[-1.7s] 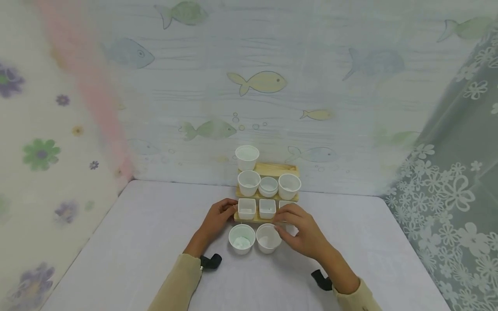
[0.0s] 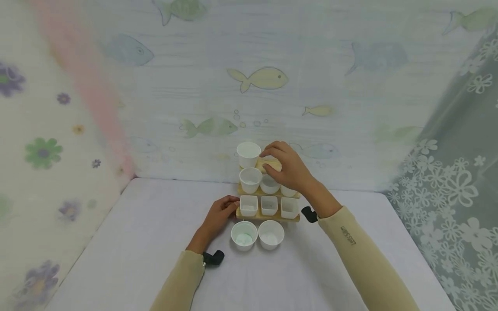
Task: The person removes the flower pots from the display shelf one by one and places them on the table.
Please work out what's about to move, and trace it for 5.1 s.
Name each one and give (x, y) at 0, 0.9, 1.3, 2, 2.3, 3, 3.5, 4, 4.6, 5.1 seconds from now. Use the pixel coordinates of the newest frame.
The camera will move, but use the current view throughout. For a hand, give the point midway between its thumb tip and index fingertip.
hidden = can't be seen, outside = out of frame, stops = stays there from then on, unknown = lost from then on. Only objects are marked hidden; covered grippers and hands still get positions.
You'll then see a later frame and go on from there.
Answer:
round white flower pot: (248, 154) (248, 154) (248, 154) (245, 155) (246, 153) (251, 149) (261, 151) (266, 153) (272, 162) (279, 173)
right hand: (260, 162) (252, 158) (249, 159) (247, 157) (248, 155) (254, 153) (264, 156) (267, 161) (276, 171) (282, 184)

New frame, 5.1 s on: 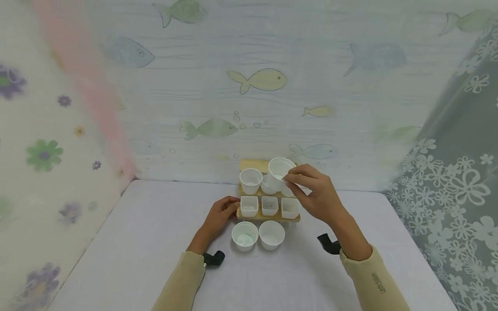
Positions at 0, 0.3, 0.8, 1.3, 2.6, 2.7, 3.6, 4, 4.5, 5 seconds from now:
round white flower pot: (280, 173) (283, 183) (293, 199) (297, 213) (297, 230) (297, 230) (295, 234) stops
right hand: (284, 184) (287, 195) (298, 213) (303, 229) (300, 243) (299, 244) (294, 246) (290, 243) (292, 235) (297, 219)

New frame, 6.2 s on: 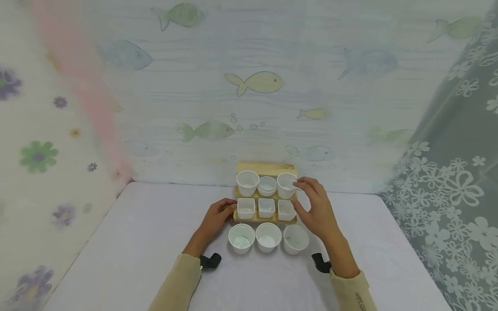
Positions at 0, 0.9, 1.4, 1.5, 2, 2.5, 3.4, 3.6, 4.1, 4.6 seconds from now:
round white flower pot: (287, 185) (289, 188) (289, 184) (289, 184) (291, 181) (297, 184) (307, 193) (308, 195) (312, 206) (314, 212)
right hand: (290, 193) (288, 197) (287, 193) (288, 193) (291, 190) (296, 194) (304, 205) (306, 208) (310, 219) (314, 226)

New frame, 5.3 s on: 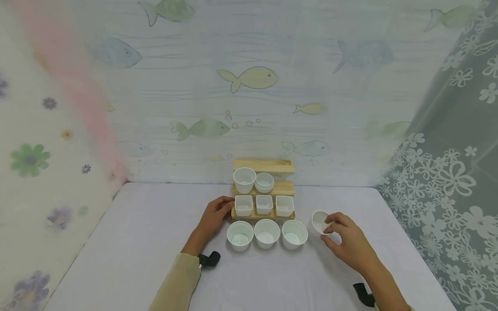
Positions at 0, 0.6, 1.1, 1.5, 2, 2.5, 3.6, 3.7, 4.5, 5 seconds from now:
round white flower pot: (320, 223) (344, 248) (366, 271) stops
left hand: (233, 202) (234, 210) (235, 218) stops
right hand: (321, 238) (329, 250) (334, 258) (333, 257) (332, 255) (326, 247) (308, 236) (307, 234) (296, 218) (291, 211)

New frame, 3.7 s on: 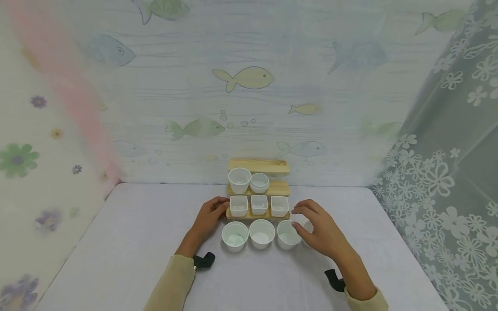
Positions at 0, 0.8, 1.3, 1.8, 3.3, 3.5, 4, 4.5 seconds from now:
right hand: (289, 220) (280, 204) (276, 197) (270, 191) (261, 198) (262, 198) (262, 195) (264, 198)

